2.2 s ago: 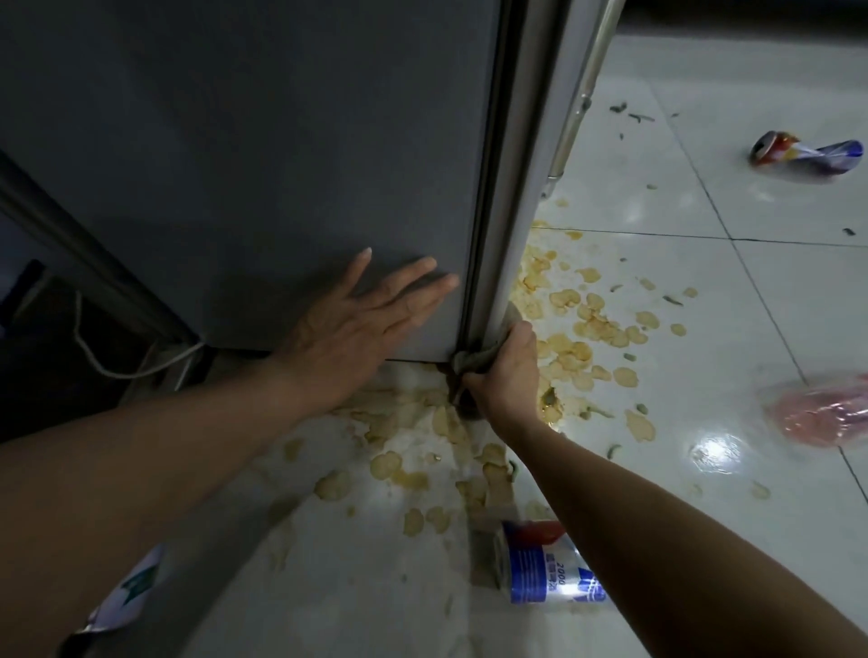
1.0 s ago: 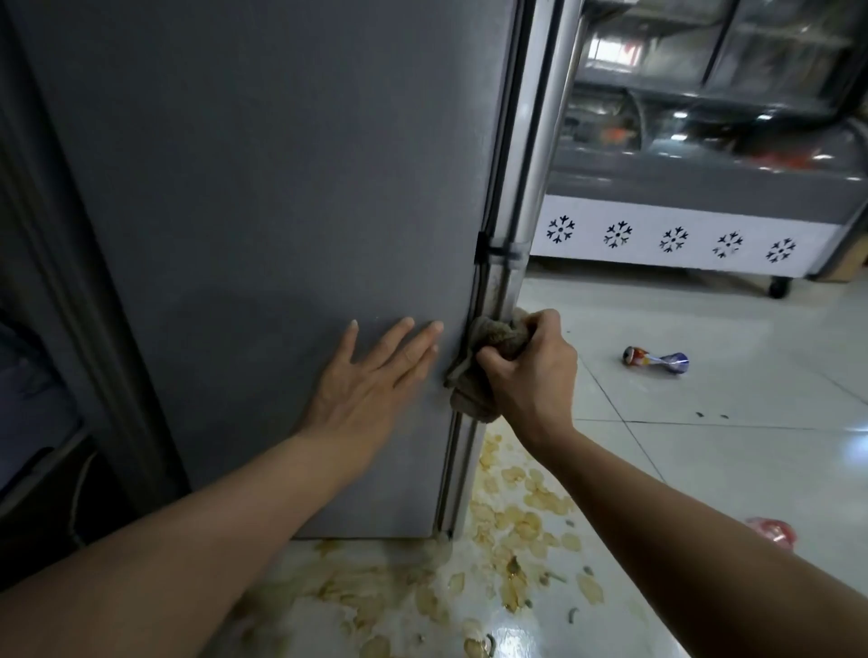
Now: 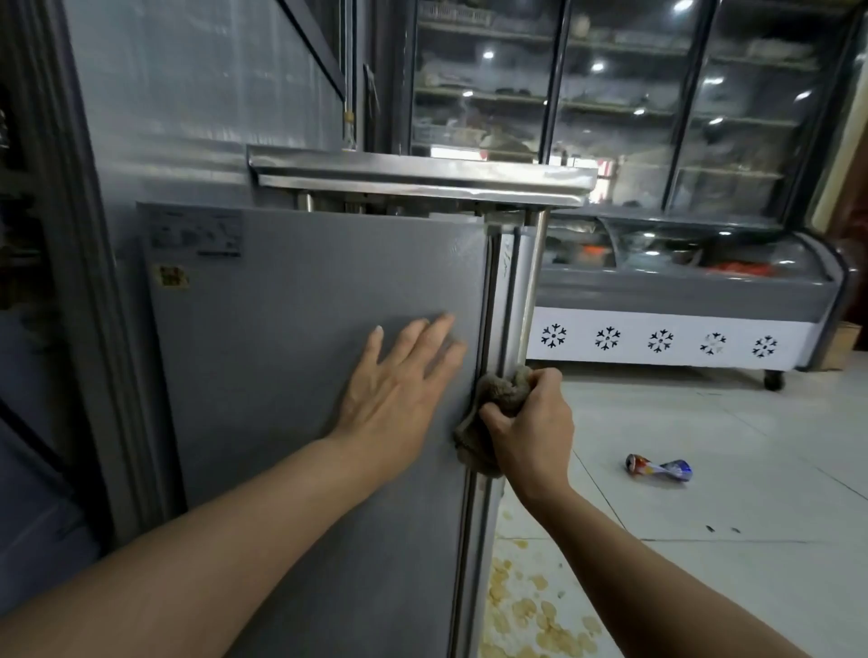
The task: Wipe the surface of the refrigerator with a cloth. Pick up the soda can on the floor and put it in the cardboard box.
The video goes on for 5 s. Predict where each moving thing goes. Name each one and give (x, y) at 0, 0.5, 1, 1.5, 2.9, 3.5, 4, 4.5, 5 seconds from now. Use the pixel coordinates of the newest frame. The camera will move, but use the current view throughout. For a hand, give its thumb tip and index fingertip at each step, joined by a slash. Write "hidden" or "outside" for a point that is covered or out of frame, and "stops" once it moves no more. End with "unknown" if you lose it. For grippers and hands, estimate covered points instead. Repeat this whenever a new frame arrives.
grey-brown cloth: (488, 418) (497, 315) (510, 285) (540, 308) (390, 197) (406, 202) stops
left hand: (418, 391)/(462, 322) (432, 285)/(452, 199) (439, 264)/(453, 218) (433, 230)/(457, 211) outside outside outside outside outside
right hand: (487, 400)/(521, 387) (502, 277)/(537, 265) (516, 245)/(536, 226) (547, 218)/(556, 199) (391, 78)/(381, 70) (223, 386)/(289, 334) outside outside outside

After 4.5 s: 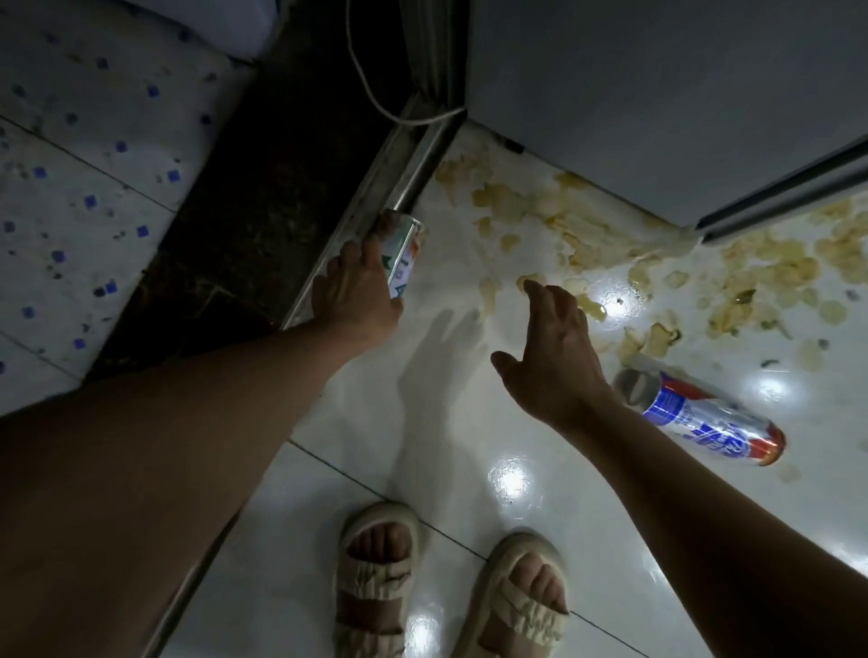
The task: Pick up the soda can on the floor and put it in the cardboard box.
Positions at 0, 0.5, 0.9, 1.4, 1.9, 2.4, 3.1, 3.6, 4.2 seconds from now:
green and white can: (396, 252) (420, 268) (551, 339) (626, 365) (711, 390) hidden hidden hidden hidden
tall blue beer can: (708, 419) (708, 419) (708, 419) (694, 414) (799, 443) hidden hidden hidden hidden
left hand: (398, 302)/(372, 242) (423, 309)/(387, 254) (531, 377)/(514, 310) (608, 400)/(590, 335) (670, 430)/(651, 353) unknown
right hand: (494, 351)/(527, 274) (523, 368)/(568, 299) (654, 461)/(707, 401) (701, 449)/(747, 391) (789, 496)/(851, 470) unknown

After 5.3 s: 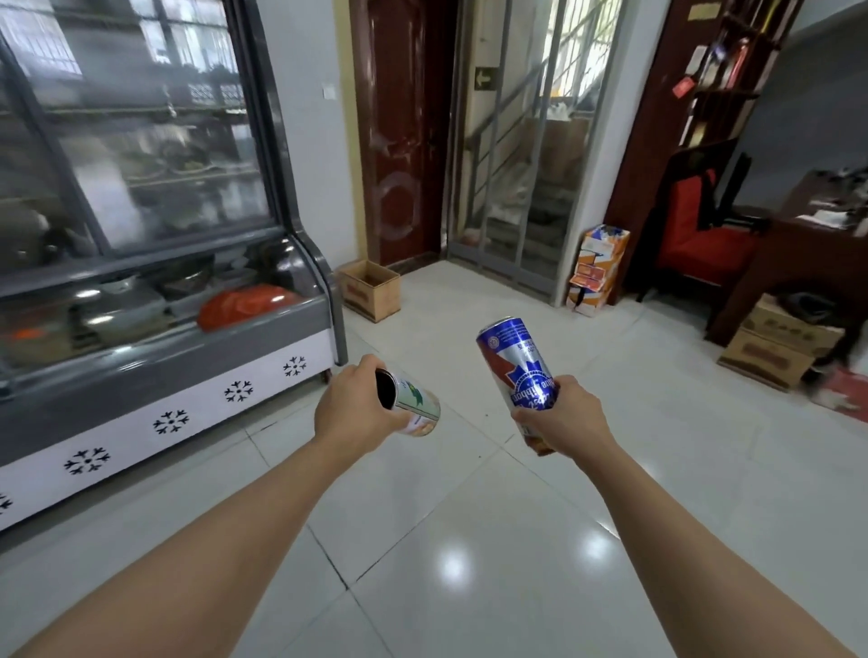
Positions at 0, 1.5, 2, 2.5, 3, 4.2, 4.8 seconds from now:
green and white can: (408, 403) (470, 213) (455, 191) (449, 177) (424, 178) (391, 199) (376, 231)
tall blue beer can: (519, 380) (504, 204) (486, 184) (466, 176) (437, 176) (385, 196) (367, 231)
left hand: (414, 414)/(386, 376) (473, 214)/(463, 202) (458, 191)/(447, 182) (450, 179)/(442, 173) (425, 180)/(415, 176) (392, 199)/(383, 201) (376, 229)/(372, 233)
right hand: (510, 409)/(542, 387) (503, 210)/(513, 206) (484, 189)/(494, 186) (467, 180)/(472, 177) (440, 180)/(441, 177) (393, 196)/(384, 196) (374, 229)/(367, 232)

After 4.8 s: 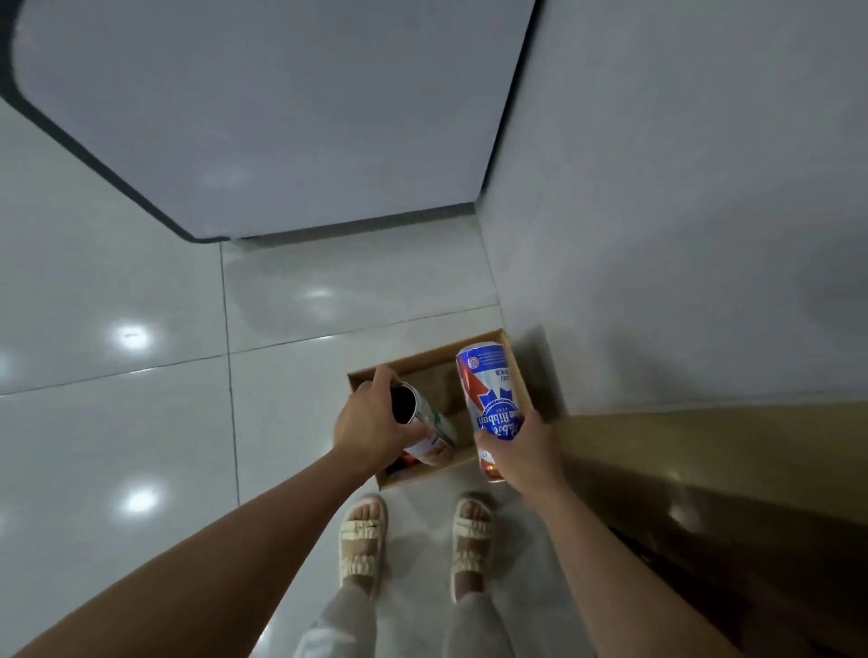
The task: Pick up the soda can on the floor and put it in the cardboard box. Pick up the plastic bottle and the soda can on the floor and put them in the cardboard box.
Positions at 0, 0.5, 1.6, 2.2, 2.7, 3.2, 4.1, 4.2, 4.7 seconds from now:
green and white can: (423, 423) (429, 407) (433, 410) (422, 427) (422, 427) hidden hidden hidden hidden
tall blue beer can: (491, 404) (464, 389) (456, 403) (447, 417) (447, 417) hidden hidden hidden hidden
left hand: (431, 425)/(400, 385) (438, 399)/(415, 373) (439, 416)/(424, 390) (371, 392)/(343, 354) (21, 355)/outside unknown
right hand: (471, 433)/(510, 409) (458, 406)/(482, 386) (448, 425)/(464, 405) (402, 402)/(425, 375) (98, 379)/(191, 231) unknown

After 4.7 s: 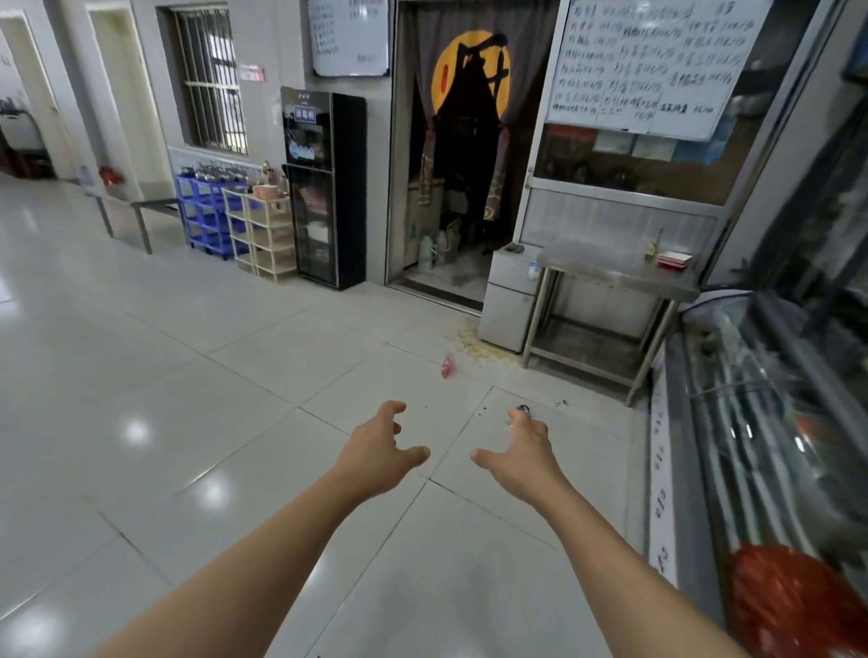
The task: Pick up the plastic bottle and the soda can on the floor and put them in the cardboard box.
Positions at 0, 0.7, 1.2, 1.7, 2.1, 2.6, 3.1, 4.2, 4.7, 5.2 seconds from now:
crushed blue beer can: (522, 410) (522, 410) (522, 410) (522, 410) (522, 410) (522, 410) (522, 410) (497, 386) (470, 369) (469, 372)
left hand: (429, 443)/(403, 400) (439, 308)/(432, 293) (475, 271)/(467, 262) (484, 261)/(480, 258) (505, 273)/(502, 270) (522, 307)/(519, 306) (515, 362)/(513, 361) (481, 375)/(478, 372) (452, 365)/(445, 360) (453, 370)/(445, 364)
right hand: (471, 447)/(509, 408) (465, 318)/(495, 309) (495, 283)/(516, 279) (505, 272)/(524, 272) (519, 284)/(537, 287) (532, 320)/(545, 328) (517, 376)/(530, 385) (489, 386)/(501, 391) (463, 369)/(473, 373) (462, 373)/(473, 375)

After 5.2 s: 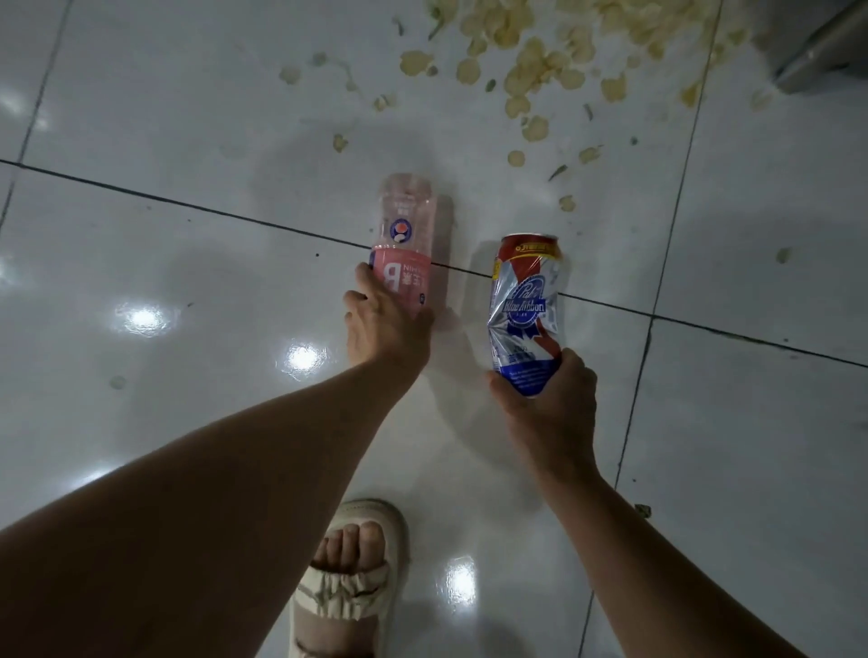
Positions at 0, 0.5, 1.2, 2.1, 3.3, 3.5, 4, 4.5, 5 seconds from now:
crushed blue beer can: (525, 313) outside hidden hidden hidden hidden hidden hidden hidden
pink plastic bottle: (403, 254) (565, 99) hidden hidden hidden hidden hidden hidden hidden
left hand: (429, 307)/(372, 269) (594, 271)/(442, 170) unknown
right hand: (492, 370)/(554, 336) outside unknown

